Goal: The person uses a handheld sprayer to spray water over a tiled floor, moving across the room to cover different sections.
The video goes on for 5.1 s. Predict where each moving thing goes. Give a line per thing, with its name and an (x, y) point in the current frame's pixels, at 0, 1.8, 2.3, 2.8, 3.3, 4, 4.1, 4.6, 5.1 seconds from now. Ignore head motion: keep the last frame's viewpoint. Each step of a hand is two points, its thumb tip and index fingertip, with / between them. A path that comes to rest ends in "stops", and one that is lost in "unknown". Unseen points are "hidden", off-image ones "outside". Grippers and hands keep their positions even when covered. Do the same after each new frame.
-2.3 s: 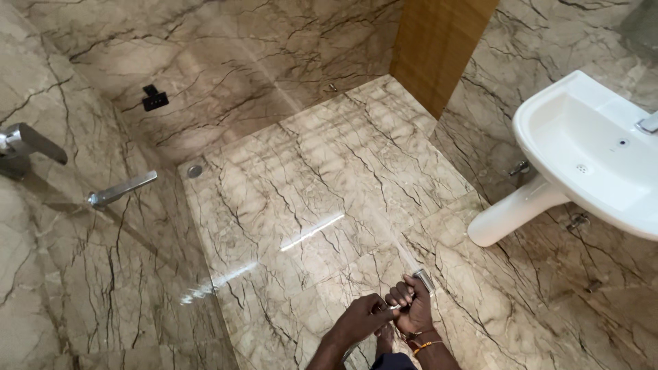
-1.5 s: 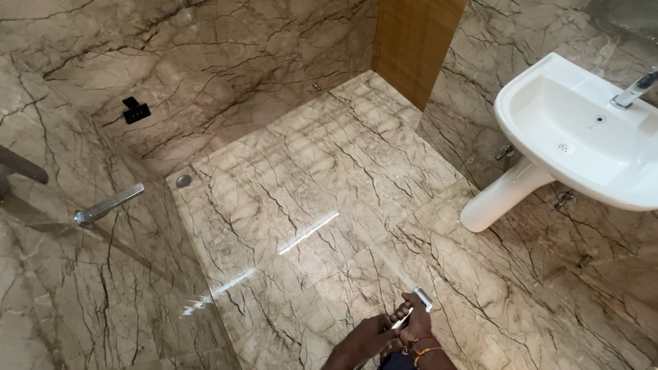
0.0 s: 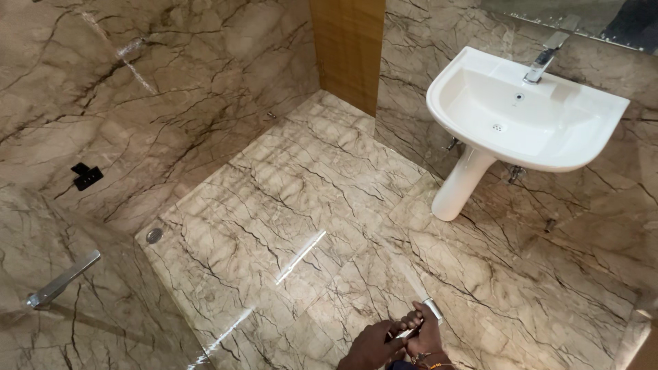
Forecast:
chrome handheld sprayer with hose: (428, 313) (444, 314) (450, 307) (449, 315) (451, 318) (495, 365) (492, 365) (469, 334) (453, 353)
right hand: (416, 303)/(423, 317) (428, 295)/(433, 304) (432, 289)/(437, 303) (436, 295)/(441, 315) (436, 301)/(441, 316) (478, 331)/(478, 348) (475, 329)/(475, 346) (460, 311)/(459, 328) (444, 329)/(442, 349)

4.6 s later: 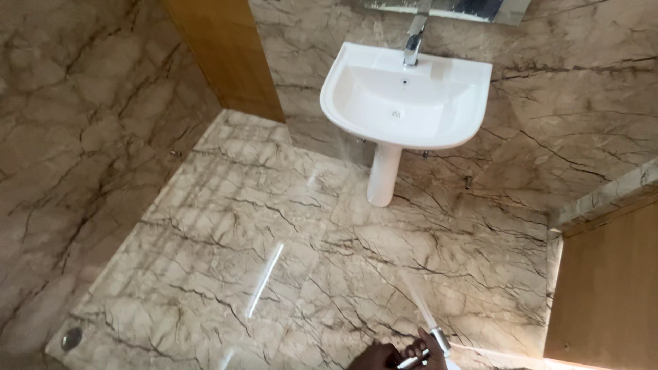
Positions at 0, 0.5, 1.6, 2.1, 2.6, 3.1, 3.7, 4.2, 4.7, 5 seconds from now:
chrome handheld sprayer with hose: (436, 344) outside outside outside outside outside (427, 334) (436, 304) (389, 270) (350, 268)
left hand: (396, 352)/(397, 348) outside outside outside outside outside (407, 361)/(391, 358) (410, 321)/(400, 326) (379, 301)/(368, 304) (348, 304)/(337, 306)
right hand: (422, 325)/(425, 343) (413, 353)/outside outside outside outside outside (417, 319)/(414, 335) (423, 290)/(423, 303) (376, 263)/(380, 277) (336, 269)/(344, 278)

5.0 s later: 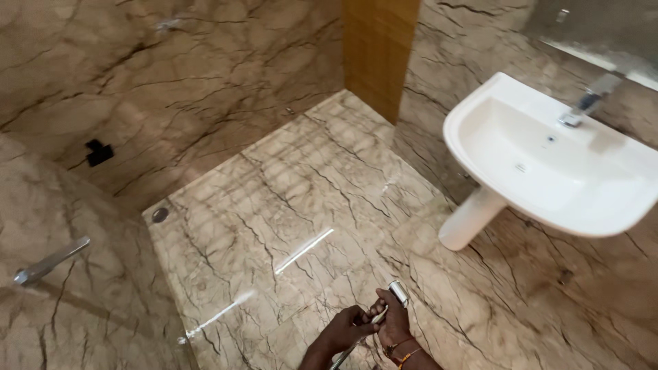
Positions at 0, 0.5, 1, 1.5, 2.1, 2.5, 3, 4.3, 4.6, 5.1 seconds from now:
chrome handheld sprayer with hose: (395, 296) (320, 285) (257, 268) (219, 257) (121, 337) outside outside outside outside outside
left hand: (377, 329)/(365, 325) (302, 321)/(295, 318) (246, 304)/(242, 306) (223, 289)/(219, 296) (147, 360)/outside outside outside outside outside outside
right hand: (380, 289)/(385, 303) (303, 282)/(309, 294) (244, 268)/(252, 277) (208, 265)/(218, 269) (107, 356)/(122, 352) outside outside outside outside outside

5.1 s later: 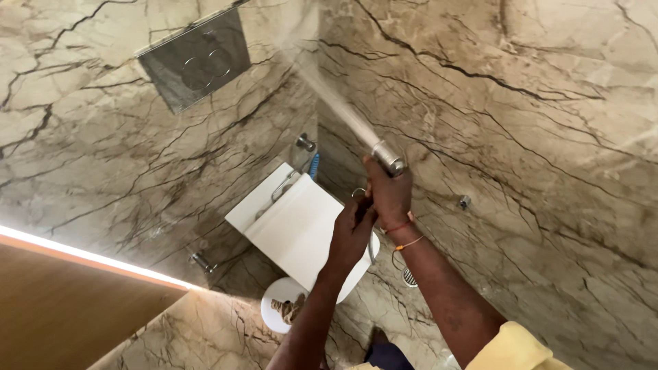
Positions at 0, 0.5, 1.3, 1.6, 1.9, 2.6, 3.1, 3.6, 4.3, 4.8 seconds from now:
chrome handheld sprayer with hose: (387, 161) (335, 193) (269, 213) (250, 251) (231, 261) (197, 283) outside (139, 356) (153, 357) (137, 362)
left hand: (373, 209)/(374, 198) (351, 231)/(348, 224) (297, 244)/(295, 239) (281, 276)/(281, 268) (263, 285)/(264, 276) (234, 298)/(243, 296) outside outside outside outside
right hand: (366, 157)/(366, 173) (322, 200)/(331, 212) (253, 225)/(271, 234) (237, 265)/(256, 270) (219, 276)/(238, 279) (194, 300)/(210, 297) outside outside outside outside

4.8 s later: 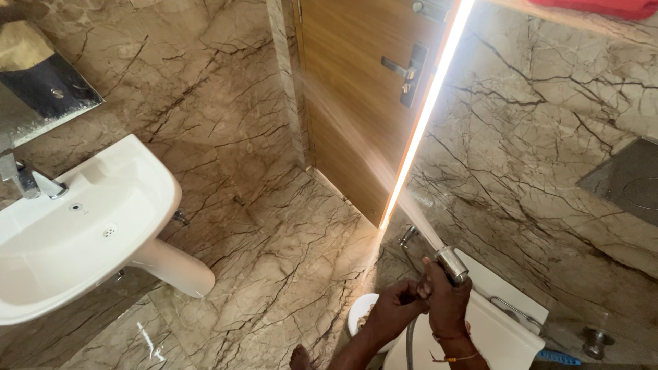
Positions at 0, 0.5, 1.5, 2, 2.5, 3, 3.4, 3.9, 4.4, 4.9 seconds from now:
chrome handheld sprayer with hose: (449, 267) (428, 266) (438, 255) (423, 257) (394, 278) (371, 294) (356, 308) (371, 332) (360, 346) (344, 363)
left hand: (426, 304)/(424, 297) (413, 305)/(411, 300) (416, 301)/(408, 297) (406, 306)/(402, 297) (386, 328)/(386, 316) (362, 348)/(363, 335) (344, 363)/(346, 350) outside outside outside
right hand: (428, 261)/(429, 278) (409, 266)/(413, 280) (418, 258)/(429, 273) (405, 261)/(417, 277) (380, 286)/(391, 300) (357, 304)/(368, 317) (341, 318)/(352, 331) (353, 338)/(360, 349) (343, 353)/(352, 365) outside

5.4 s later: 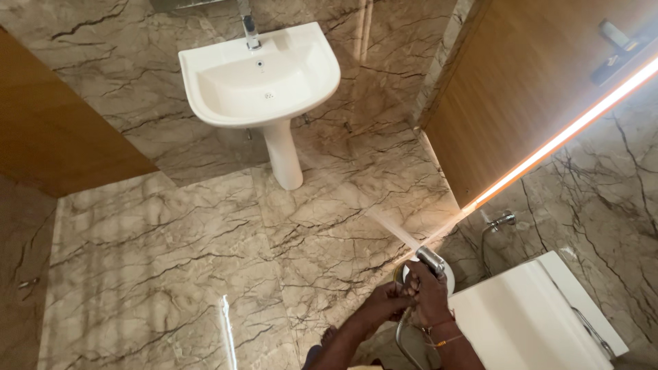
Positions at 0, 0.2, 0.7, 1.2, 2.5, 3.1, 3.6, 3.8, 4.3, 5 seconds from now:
chrome handheld sprayer with hose: (430, 263) (427, 286) (432, 321) (465, 317) (373, 336) (386, 337) (396, 348) (387, 364) (388, 350) (339, 351)
left hand: (413, 300)/(408, 300) (415, 324)/(409, 322) (421, 364)/(416, 362) (441, 359)/(430, 357) outside outside outside outside outside outside
right hand: (410, 263)/(416, 275) (410, 287)/(413, 297) (413, 326)/(418, 338) (443, 320)/(455, 338) (356, 340)/(351, 344) (368, 342)/(372, 357) (379, 351)/(380, 359) outside (370, 357)/(373, 362) (336, 361)/(342, 364)

